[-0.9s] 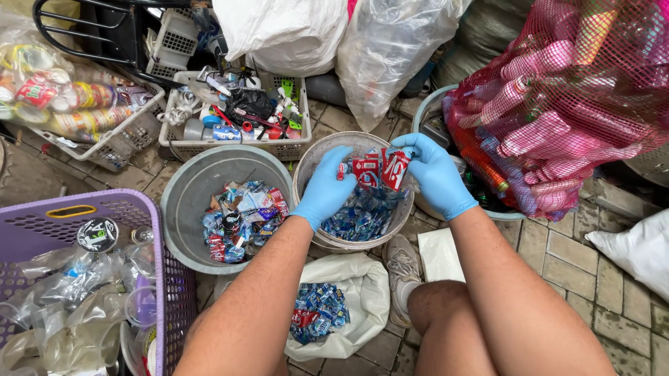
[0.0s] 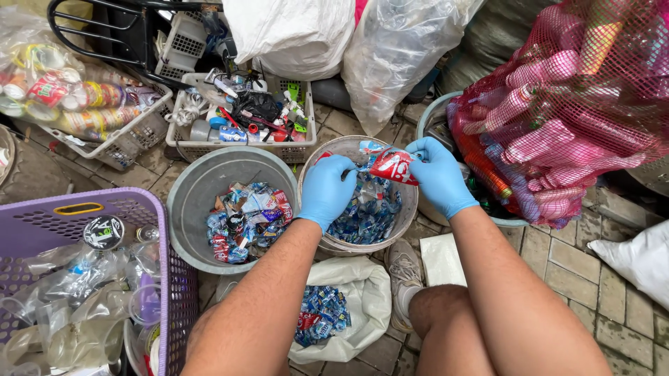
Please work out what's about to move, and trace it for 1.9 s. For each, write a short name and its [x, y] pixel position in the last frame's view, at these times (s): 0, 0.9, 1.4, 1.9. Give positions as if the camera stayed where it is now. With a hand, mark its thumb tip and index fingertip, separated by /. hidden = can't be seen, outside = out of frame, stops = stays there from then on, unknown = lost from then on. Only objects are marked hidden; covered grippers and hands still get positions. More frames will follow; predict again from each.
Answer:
red and white plastic bottle label: [390, 164] [394, 183] [393, 182] [385, 187]
left hand: [354, 171]/[355, 171] [369, 175]/[372, 169] [345, 177]/[348, 174] [365, 172]/[372, 167]
right hand: [411, 166]/[403, 151] [409, 178]/[390, 163] [413, 174]/[398, 161] [399, 179]/[392, 172]

